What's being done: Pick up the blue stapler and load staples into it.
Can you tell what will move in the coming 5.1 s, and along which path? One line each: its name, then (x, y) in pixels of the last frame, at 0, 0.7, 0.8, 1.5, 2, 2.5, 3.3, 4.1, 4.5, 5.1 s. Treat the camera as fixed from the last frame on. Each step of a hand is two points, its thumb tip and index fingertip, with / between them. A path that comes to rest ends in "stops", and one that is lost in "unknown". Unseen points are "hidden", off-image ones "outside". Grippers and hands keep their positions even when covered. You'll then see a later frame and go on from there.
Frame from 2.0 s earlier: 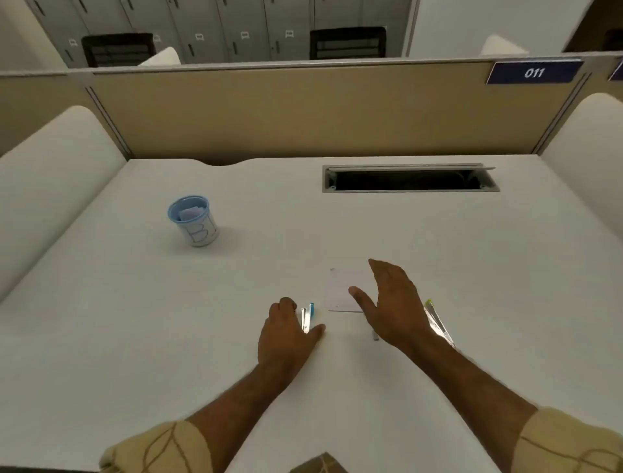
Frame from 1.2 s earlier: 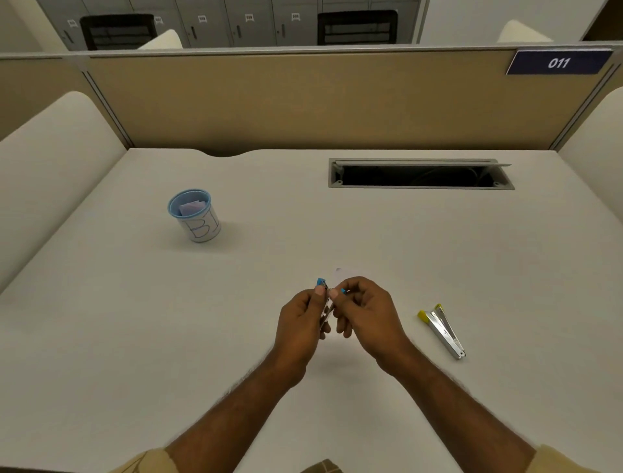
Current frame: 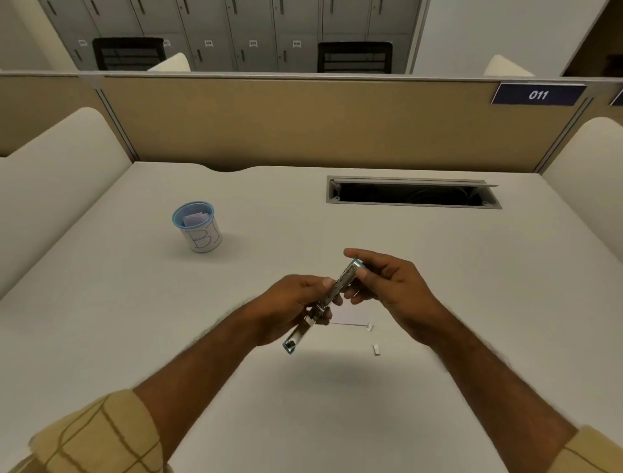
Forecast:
blue stapler: (323, 305) (321, 317) (319, 320) (322, 335) (301, 349) (296, 355) (315, 356) (319, 358) stops
small strip of staples: (377, 349) (377, 349) hidden hidden hidden (376, 347) hidden (332, 327) hidden hidden
left hand: (333, 279)/(345, 294) (325, 279)/(340, 288) (324, 282)/(341, 288) (323, 297)/(338, 302) (301, 314)/(316, 318) (297, 320)/(312, 324) (320, 321)/(331, 330) (323, 323)/(337, 331) (326, 323)/(339, 331) (326, 323)/(342, 334)
right hand: (357, 271)/(344, 252) (335, 278)/(328, 262) (329, 283)/(325, 270) (330, 311)/(329, 309) (348, 305)/(347, 297) (372, 337)/(378, 334) (325, 324)/(325, 325) (332, 323)/(331, 323) (332, 327)/(332, 325) (339, 318)/(332, 309)

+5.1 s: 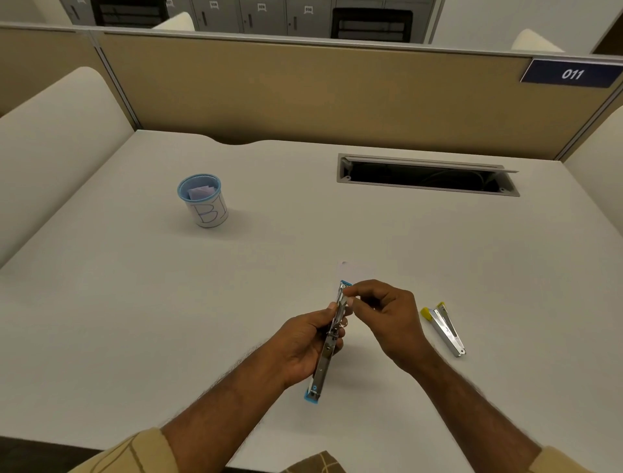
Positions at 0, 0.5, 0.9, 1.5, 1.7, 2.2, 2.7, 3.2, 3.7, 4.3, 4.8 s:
blue stapler: (329, 341) (331, 348) (333, 356) (335, 359) (336, 362) (338, 371) (335, 361) (343, 364) (355, 347) (357, 340) (377, 333)
left hand: (336, 306)/(352, 317) (338, 308)/(352, 319) (339, 314)/(352, 325) (341, 315)/(355, 326) (343, 315)/(356, 324) (344, 329)/(359, 337) (342, 320)/(354, 326) (346, 323)/(358, 330) (345, 321)/(364, 343) (330, 293)/(367, 337) (366, 315)/(363, 304)
right hand: (351, 301)/(344, 292) (347, 307)/(344, 297) (345, 313)/(340, 301) (347, 312)/(340, 314) (346, 316)/(337, 318) (354, 318)/(349, 318) (346, 332)/(347, 295) (345, 320)/(354, 296) (354, 318)/(361, 294) (345, 334)/(343, 308) (363, 318)/(359, 306)

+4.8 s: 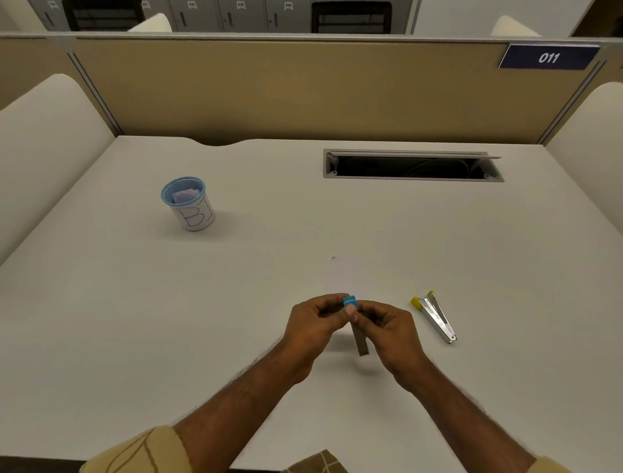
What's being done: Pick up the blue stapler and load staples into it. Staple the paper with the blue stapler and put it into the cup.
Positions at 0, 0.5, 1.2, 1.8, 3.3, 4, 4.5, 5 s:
blue stapler: (356, 325) (391, 315) (391, 327) (391, 327) (391, 327) (391, 327) (386, 325) (362, 304)
small white paper sheet: (347, 277) (349, 279) (356, 277) (356, 275) (356, 283) (346, 279) (319, 279) (327, 282)
left hand: (356, 308)/(353, 297) (346, 274)/(324, 252) (339, 263)/(334, 264) (335, 264)/(337, 265) (350, 284)/(350, 285) (334, 285)/(317, 277) (312, 283)/(311, 274) (315, 276)/(320, 271)
right hand: (352, 311)/(348, 300) (372, 322)/(383, 315) (377, 310)/(398, 288) (370, 287)/(374, 283) (365, 280)/(368, 286) (369, 282)/(362, 290) (380, 329)/(391, 333) (356, 300)/(349, 295)

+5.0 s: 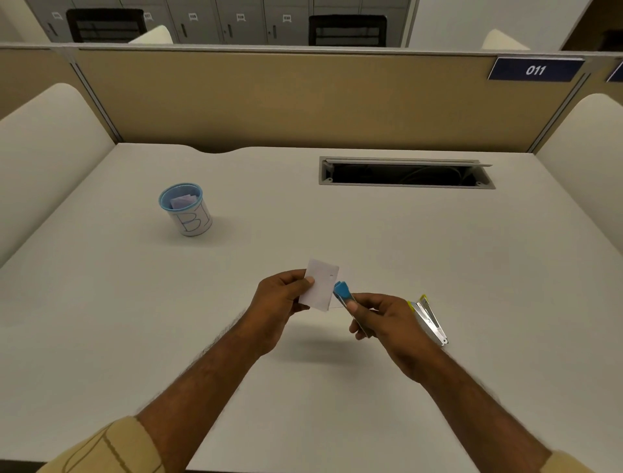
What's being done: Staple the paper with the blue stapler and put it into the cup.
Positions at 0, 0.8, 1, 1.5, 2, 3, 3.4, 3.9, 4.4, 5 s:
blue stapler: (351, 305) (343, 307) (350, 313) (383, 323) (388, 339) stops
small white paper sheet: (319, 285) (330, 294) (327, 294) (319, 296) (323, 295) (199, 169) (180, 200) stops
left hand: (308, 279)/(313, 275) (318, 287)/(324, 283) (315, 287)/(319, 283) (309, 291)/(314, 287) (315, 289)/(315, 284) (277, 259)/(263, 234) (275, 257)/(263, 234) (266, 248)/(265, 236) (274, 259)/(260, 235) (320, 282)/(304, 253)
right hand: (348, 303)/(341, 298) (343, 308)/(339, 310) (348, 309)/(342, 308) (380, 327)/(391, 341) (342, 280)/(346, 276) (208, 156)/(205, 157) (182, 186)/(184, 190) (175, 196)/(182, 191) (248, 176)/(253, 169) (398, 259)/(396, 257)

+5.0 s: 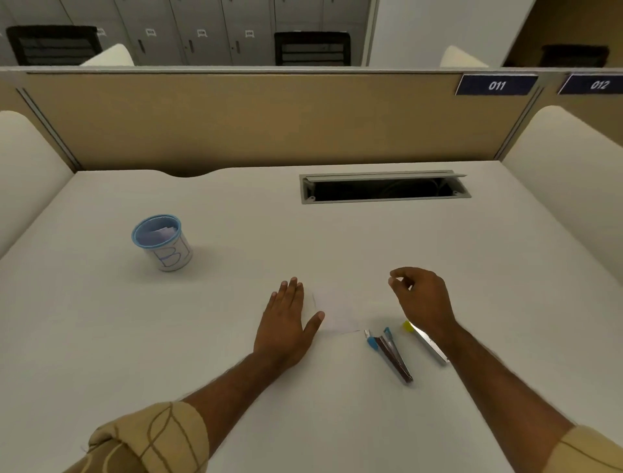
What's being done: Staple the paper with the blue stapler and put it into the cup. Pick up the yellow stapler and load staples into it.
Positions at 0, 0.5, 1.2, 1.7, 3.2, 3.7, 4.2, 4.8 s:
yellow stapler: (427, 343) (426, 333) (373, 342) (345, 314) (336, 341) (337, 346) (313, 368) (320, 377)
small strip of staples: (367, 333) (367, 333) (367, 333) (367, 333) (367, 333) (367, 333) (367, 333) (352, 328)
left hand: (319, 312)/(298, 281) (330, 325)/(306, 294) (355, 301)/(370, 308) (296, 290)/(310, 284) (340, 300)/(354, 311) (331, 306)/(347, 316) (311, 329)/(329, 340) (317, 337)/(335, 346)
right hand: (396, 281)/(394, 278) (417, 345)/(424, 324) (362, 340)/(363, 302) (377, 304)/(380, 295) (349, 311)/(344, 304) (342, 342)/(337, 333) (389, 322)/(382, 317) (374, 325)/(375, 330)

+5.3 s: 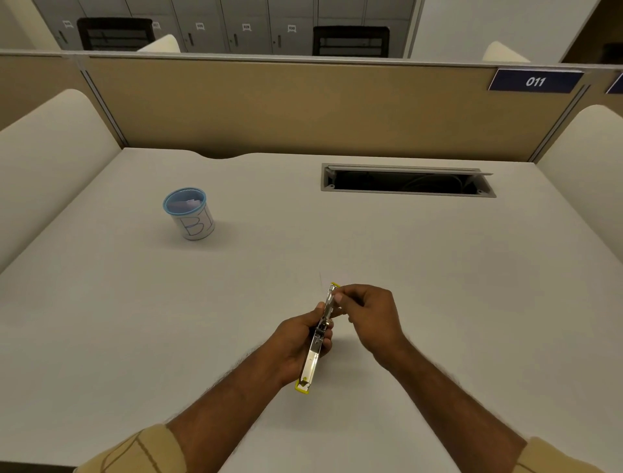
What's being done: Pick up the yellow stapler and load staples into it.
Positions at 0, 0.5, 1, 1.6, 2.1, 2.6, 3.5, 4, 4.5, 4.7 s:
yellow stapler: (318, 338) (321, 336) (321, 336) (321, 337) (320, 335) (318, 336) (271, 338) (283, 337) (295, 345) (302, 343)
small strip of staples: (334, 295) hidden hidden hidden (340, 299) hidden hidden (310, 305) hidden hidden
left hand: (325, 304)/(341, 316) (327, 303)/(341, 314) (325, 302)/(343, 313) (328, 304)/(339, 315) (324, 302)/(342, 313) (322, 304)/(340, 315) (275, 306)/(292, 314) (289, 304)/(305, 315) (306, 307)/(319, 320) (311, 309)/(323, 322)
right hand: (340, 296)/(331, 298) (337, 300)/(331, 304) (341, 301)/(332, 299) (333, 314)/(332, 306) (345, 299)/(344, 295) (347, 292)/(340, 286) (301, 348)/(306, 338) (315, 303)/(306, 297) (314, 309)/(303, 296) (315, 310)/(312, 283)

